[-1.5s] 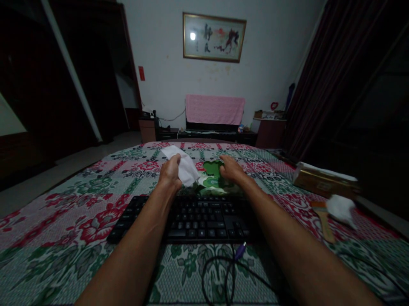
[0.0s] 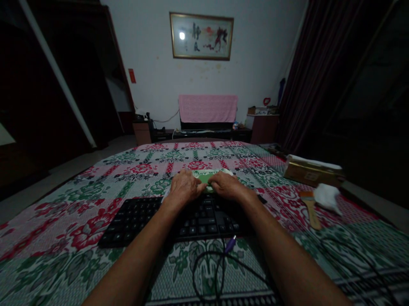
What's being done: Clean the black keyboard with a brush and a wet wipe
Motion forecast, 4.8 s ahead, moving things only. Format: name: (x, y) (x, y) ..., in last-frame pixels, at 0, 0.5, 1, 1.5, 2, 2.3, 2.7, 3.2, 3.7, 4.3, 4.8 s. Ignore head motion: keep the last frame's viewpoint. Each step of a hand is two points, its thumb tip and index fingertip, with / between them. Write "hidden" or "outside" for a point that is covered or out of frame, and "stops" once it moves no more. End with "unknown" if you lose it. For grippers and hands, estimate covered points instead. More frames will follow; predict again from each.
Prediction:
green and white wet wipe pack: (206, 180) (207, 180) (208, 181) (209, 180) (214, 179) (229, 177) (252, 174) (251, 174) (266, 176) (268, 180) (268, 180)
white wet wipe: (166, 196) (166, 197) hidden hidden hidden hidden hidden hidden hidden (200, 192) (186, 200)
left hand: (206, 184)/(198, 184) (206, 184)/(198, 187) (196, 173)/(187, 180) (191, 190)/(183, 189) (197, 184)/(195, 180) (201, 181)/(200, 173) (211, 182)/(211, 175) (238, 187)/(238, 186) (257, 189)/(261, 184) (204, 165)/(201, 157) (183, 170)/(184, 164)
right hand: (214, 183)/(211, 186) (212, 184)/(210, 188) (219, 181)/(217, 177) (232, 178)/(230, 178) (240, 177)/(237, 179) unknown

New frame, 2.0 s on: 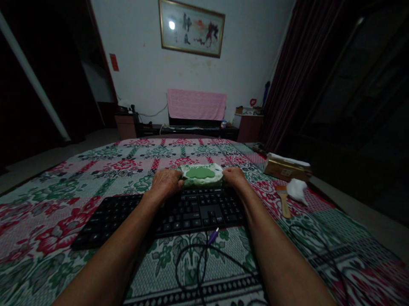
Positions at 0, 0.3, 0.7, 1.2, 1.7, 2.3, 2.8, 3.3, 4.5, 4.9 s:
green and white wet wipe pack: (201, 175) (215, 173) (236, 170) (235, 170) (248, 172) (249, 175) stops
white wet wipe: hidden hidden hidden hidden hidden (185, 188) (170, 196) (177, 181) (174, 181) (172, 183)
left hand: (183, 180)/(181, 176) (187, 177)/(187, 169) (196, 178)/(197, 171) (222, 183)/(223, 181) (240, 184)/(244, 179) (190, 161)/(187, 153) (169, 166)/(169, 160) (171, 168)/(173, 169) (163, 169)/(166, 169) (167, 176)/(168, 171)

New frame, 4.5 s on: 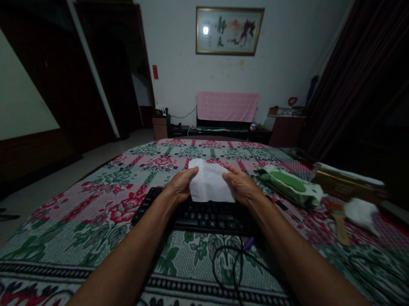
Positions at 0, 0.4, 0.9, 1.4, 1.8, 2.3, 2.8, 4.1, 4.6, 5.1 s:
white wet wipe: (210, 182) (209, 183) (204, 181) (205, 181) (206, 184) (210, 186) (210, 184) (193, 192) (190, 186) (199, 186)
black keyboard: (211, 212) (211, 212) (211, 212) (211, 212) (211, 212) (211, 212) (211, 212) (221, 217) stops
left hand: (201, 169)/(203, 170) (206, 176)/(206, 172) (203, 173)/(202, 168) (203, 170)/(206, 167) (209, 172)/(210, 172) (207, 177)/(208, 167) (211, 174)/(212, 175) (194, 188)/(196, 187) (187, 184)/(196, 184) (202, 178)/(206, 170)
right hand: (222, 175)/(222, 165) (219, 173)/(216, 172) (215, 172)/(206, 181) (215, 175)/(217, 172) (205, 177)/(203, 177) (210, 182)/(207, 179) (212, 179)/(207, 171) (218, 190)/(217, 196) (212, 214)/(212, 195) (206, 189)/(204, 181)

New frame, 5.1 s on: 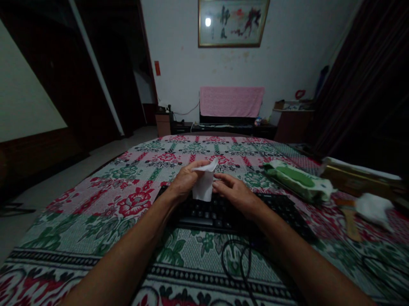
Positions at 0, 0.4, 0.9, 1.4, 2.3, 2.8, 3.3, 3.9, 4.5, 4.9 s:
white wet wipe: (204, 181) (213, 185) (213, 190) (216, 180) (202, 185) (186, 189) (195, 189) (191, 187) (181, 185) (189, 186)
left hand: (208, 173)/(211, 165) (217, 180)/(218, 173) (213, 185)/(216, 183) (215, 178)/(216, 175) (195, 186)/(204, 187) (177, 190)/(186, 189) (189, 192)/(199, 192) (184, 187)/(194, 186) (176, 187)/(183, 186) (183, 188)/(191, 187)
right hand: (212, 184)/(210, 177) (217, 178)/(213, 176) (217, 183)/(216, 176) (223, 177)/(224, 171) (210, 230)/(204, 194) (211, 234)/(206, 195) stops

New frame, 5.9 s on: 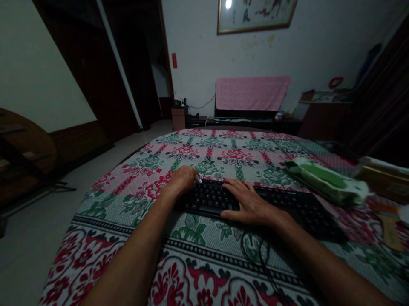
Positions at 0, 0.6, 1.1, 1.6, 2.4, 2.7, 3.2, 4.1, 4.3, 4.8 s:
white wet wipe: (198, 178) (203, 178) (205, 180) (197, 176) (205, 181) (207, 180) (209, 178) (198, 176) (196, 177) (193, 177)
left hand: (194, 180)/(200, 180) (195, 179)/(204, 178) (197, 182)/(206, 181) (191, 177)/(198, 176) (200, 179)/(205, 180) (202, 180)/(207, 179) (203, 177)/(209, 177) (193, 176)/(199, 175) (189, 178)/(196, 177) (186, 178)/(194, 178)
right hand: (223, 217)/(222, 186) (223, 217)/(221, 186) (224, 220)/(222, 186) (223, 221)/(221, 186) (216, 202)/(216, 184) (215, 195)/(216, 184) (216, 192)/(215, 182) (214, 199)/(215, 184) stops

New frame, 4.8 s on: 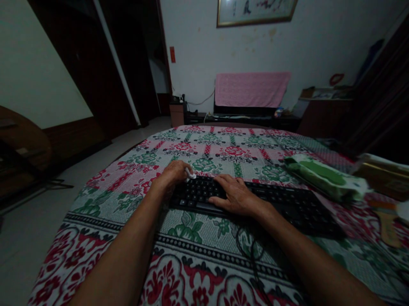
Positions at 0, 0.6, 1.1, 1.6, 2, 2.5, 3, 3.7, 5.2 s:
white wet wipe: (190, 173) (186, 171) (181, 169) (184, 174) (188, 173) (197, 176) (201, 178) stops
left hand: (183, 175)/(191, 174) (181, 173)/(186, 171) (176, 170)/(180, 169) (180, 173)/(185, 171) (183, 175)/(189, 173) (192, 176)/(197, 176) (197, 176)/(202, 177) (199, 180)/(204, 182) (194, 179)/(200, 178)
right hand: (210, 199)/(212, 180) (210, 199)/(211, 180) (210, 208)/(212, 180) (211, 208)/(211, 179) (211, 209)/(212, 180) (212, 213)/(213, 178) (212, 213)/(212, 178) (212, 214)/(212, 178) (212, 203)/(215, 183)

